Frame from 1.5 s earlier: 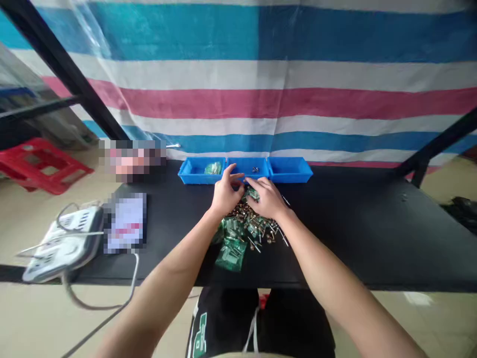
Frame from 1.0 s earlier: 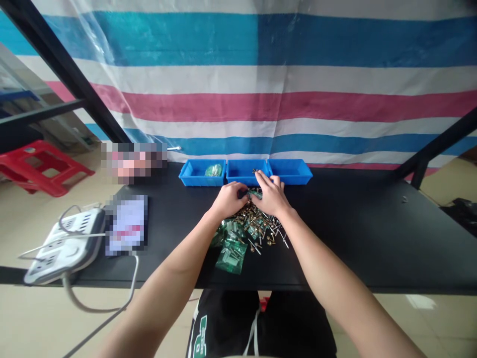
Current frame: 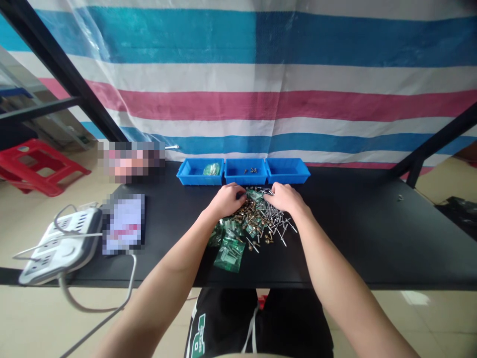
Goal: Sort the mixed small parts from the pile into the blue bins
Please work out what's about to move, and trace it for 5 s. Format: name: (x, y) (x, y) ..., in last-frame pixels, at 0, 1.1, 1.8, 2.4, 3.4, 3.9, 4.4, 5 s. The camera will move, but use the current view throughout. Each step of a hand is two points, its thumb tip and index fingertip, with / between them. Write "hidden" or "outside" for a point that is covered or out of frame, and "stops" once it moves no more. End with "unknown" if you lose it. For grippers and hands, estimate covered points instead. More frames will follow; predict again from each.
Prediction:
long silver nail: hidden (261, 189) (255, 191) (254, 189) (278, 175) stops
right hand: (265, 196)/(273, 195) (268, 192)/(264, 194) (258, 192)/(252, 192) (255, 191)/(254, 195) (283, 171)/(283, 170) (253, 194)/(254, 187) (251, 194)/(251, 188) (256, 190)/(250, 187)

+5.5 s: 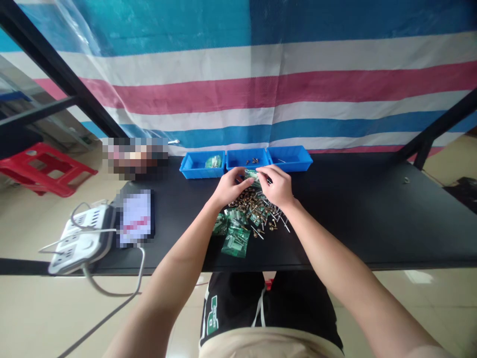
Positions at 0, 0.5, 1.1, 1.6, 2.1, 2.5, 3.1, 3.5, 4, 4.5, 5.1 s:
small green bag of parts: (251, 175) (245, 170) (205, 158) (214, 163) stops
left hand: (253, 180)/(248, 173) (244, 173)/(242, 173) (199, 160)/(195, 156) (212, 164)/(214, 165) (224, 166)/(220, 163) (230, 169)/(222, 165) (228, 170)/(212, 158) (227, 169)/(210, 157) (236, 173)/(233, 164) (240, 178)/(242, 179) (238, 178)/(241, 180)
right hand: (259, 175)/(252, 172) (257, 175)/(253, 168) (257, 179)/(252, 170) (256, 180)/(251, 172) (256, 180)/(250, 173) (255, 181)/(250, 173) (255, 181)/(250, 172) (248, 192)/(248, 182) (251, 191)/(248, 193) (234, 223)/(230, 205) (232, 227)/(227, 216)

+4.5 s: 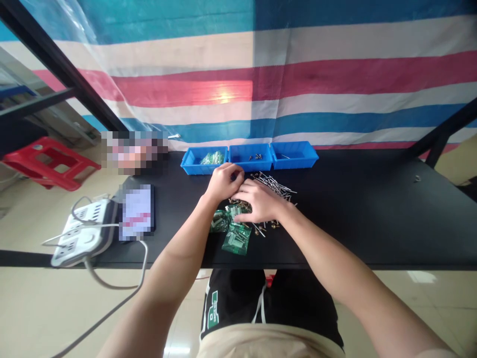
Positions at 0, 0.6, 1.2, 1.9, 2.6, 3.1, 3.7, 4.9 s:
small green bag of parts: (234, 212) (234, 212) (237, 212) (235, 213) (241, 201) (248, 174) (191, 152) hidden
left hand: (241, 174)/(244, 175) (240, 174)/(243, 176) (240, 173)/(242, 176) (240, 173)/(242, 176) (240, 169)/(240, 171) (247, 174)/(241, 162) (187, 155)/(190, 151) (198, 157)/(201, 159)
right hand: (235, 220)/(231, 202) (233, 223)/(228, 212) (235, 220)/(233, 207) (237, 212)/(238, 211) (242, 194)/(245, 194) (251, 172)/(255, 172) (252, 176)/(250, 170) (244, 188)/(242, 179)

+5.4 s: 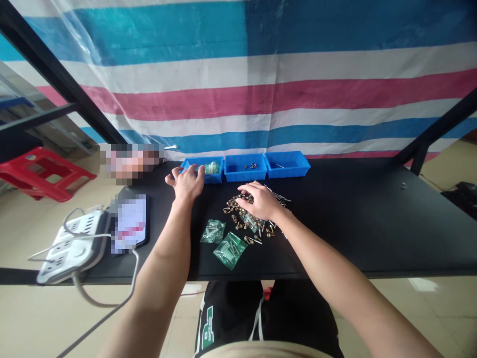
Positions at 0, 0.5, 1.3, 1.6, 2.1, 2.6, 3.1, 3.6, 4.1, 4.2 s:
green bag of long screws: (230, 250) (230, 250) (232, 232) (232, 229) (236, 193) (245, 184) (240, 176) (186, 160) (197, 168) (197, 168)
left hand: (203, 167)/(202, 170) (208, 167)/(206, 169) (211, 168)/(211, 169) (212, 168)/(212, 169) (225, 173)/(226, 172) (244, 186)/(245, 184) (235, 175)/(234, 172) (181, 166)/(181, 158) (189, 168)/(190, 167) (192, 168)/(194, 168)
right hand: (239, 200)/(236, 191) (225, 240)/(223, 216) (232, 242)/(226, 220) (234, 239)/(228, 223) (237, 193)/(244, 192) (244, 182)/(250, 183) (247, 181)/(251, 176) (246, 185)/(246, 180) (241, 194)/(240, 187) (241, 194)/(239, 188)

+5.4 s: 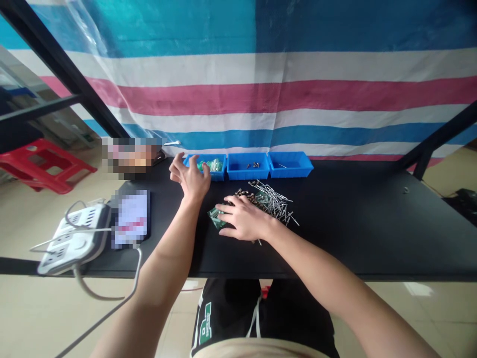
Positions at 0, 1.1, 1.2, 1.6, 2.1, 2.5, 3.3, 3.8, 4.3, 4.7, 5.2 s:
small green bag of parts: (217, 217) (239, 192) (241, 189) (245, 184) (239, 181) (215, 160) (202, 165) hidden hidden hidden hidden
left hand: (204, 166)/(200, 158) (220, 170)/(219, 162) (222, 171)/(220, 162) (237, 189)/(246, 178) (242, 184)/(239, 181) (216, 165)/(214, 155) (193, 166)/(194, 158) (203, 165)/(203, 165) (214, 170)/(211, 160) (235, 181)/(240, 173) (247, 194)/(253, 191)
right hand: (220, 233)/(217, 221) (229, 204)/(233, 182) (231, 200)/(238, 179) (236, 191)/(249, 173) (247, 181)/(248, 174) (243, 184)/(244, 176) (237, 193)/(237, 188) (236, 196)/(235, 195) (241, 197)/(244, 190) (260, 178)/(251, 182) (268, 180)/(265, 184)

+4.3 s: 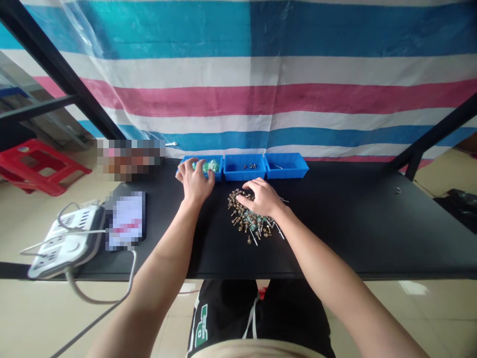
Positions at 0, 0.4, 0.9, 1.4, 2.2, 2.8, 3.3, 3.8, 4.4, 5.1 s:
small dark screw: hidden hidden hidden hidden hidden (249, 191) (248, 191) (247, 188) (246, 184) (251, 167)
left hand: (211, 171)/(208, 161) (232, 182)/(237, 174) (243, 195)/(249, 192) (249, 196)/(249, 184) (245, 195)/(250, 192) (247, 194)/(250, 193) (245, 193)/(248, 190) (248, 189)/(246, 187) stops
right hand: (238, 198)/(241, 191) (256, 179)/(248, 183) (264, 181)/(261, 185) (255, 187)/(256, 180) (252, 193)/(249, 192) (251, 193)/(250, 195) (251, 193)/(248, 195) (250, 193)/(246, 192) (250, 192)/(243, 182) (253, 189)/(253, 165)

